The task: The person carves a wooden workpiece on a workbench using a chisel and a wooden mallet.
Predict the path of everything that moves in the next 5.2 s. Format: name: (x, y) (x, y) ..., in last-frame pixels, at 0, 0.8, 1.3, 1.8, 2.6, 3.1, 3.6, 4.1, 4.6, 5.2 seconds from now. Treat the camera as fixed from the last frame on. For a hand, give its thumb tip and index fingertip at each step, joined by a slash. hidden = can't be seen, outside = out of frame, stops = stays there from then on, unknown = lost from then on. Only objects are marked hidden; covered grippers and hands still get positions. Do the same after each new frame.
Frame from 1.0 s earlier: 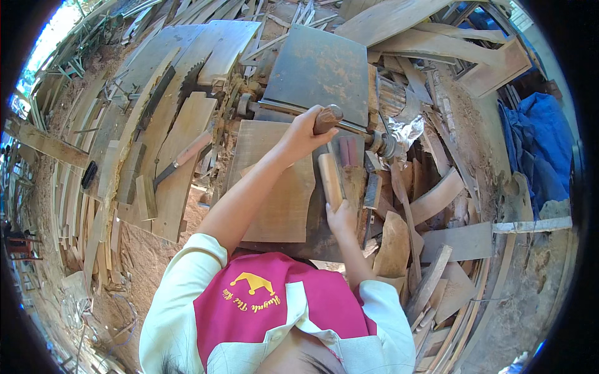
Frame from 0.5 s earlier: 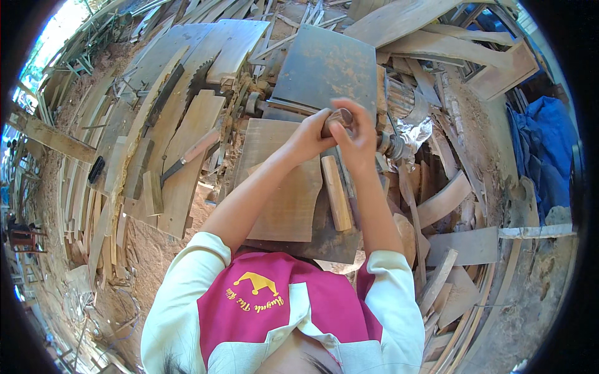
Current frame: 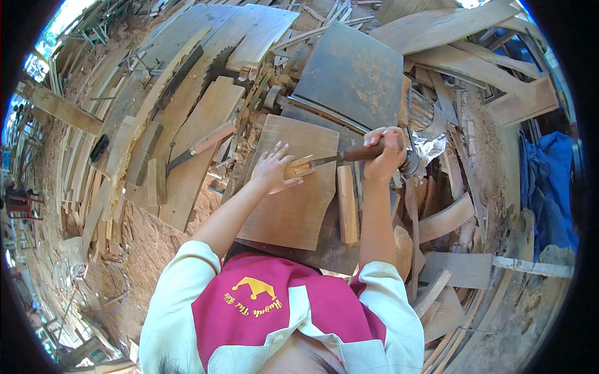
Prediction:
chisel with dark wooden handle: (356, 153) (363, 168) (359, 169) (355, 168) (340, 172) (333, 165) stops
small light wooden workpiece: (295, 168) (294, 168) (294, 167) (298, 177) stops
right hand: (391, 131)/(386, 135) (417, 162)/(407, 162) (406, 165)/(404, 166) (403, 162)/(406, 163) (375, 163)/(365, 161) (357, 149)/(349, 149) (355, 151)/(353, 151) (372, 146)/(365, 146) (366, 150)/(357, 150) (370, 148)/(361, 146)

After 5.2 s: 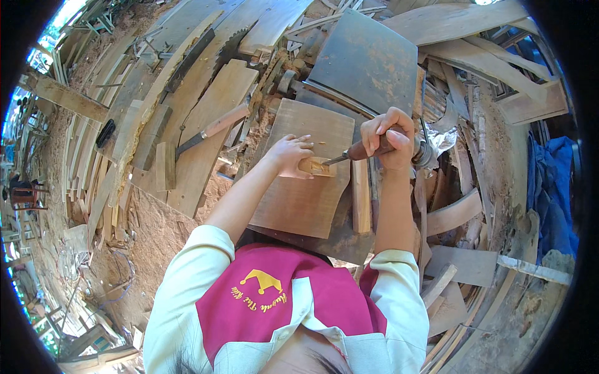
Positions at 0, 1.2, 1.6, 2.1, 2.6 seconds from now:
chisel with dark wooden handle: (357, 151) (375, 157) (366, 153) (373, 150) (370, 146)
wooden block mallet: (361, 195) (361, 195) (360, 190) (527, 201) (414, 172)
left hand: (309, 178)/(310, 155) (374, 169)/(374, 158) (372, 165)/(373, 153) (378, 162)/(375, 151) (376, 161)/(378, 151)
right hand: (391, 135)/(382, 133) (405, 159)/(397, 138) (351, 206)/(367, 207) (489, 209)/(476, 179) (419, 204)/(437, 184)

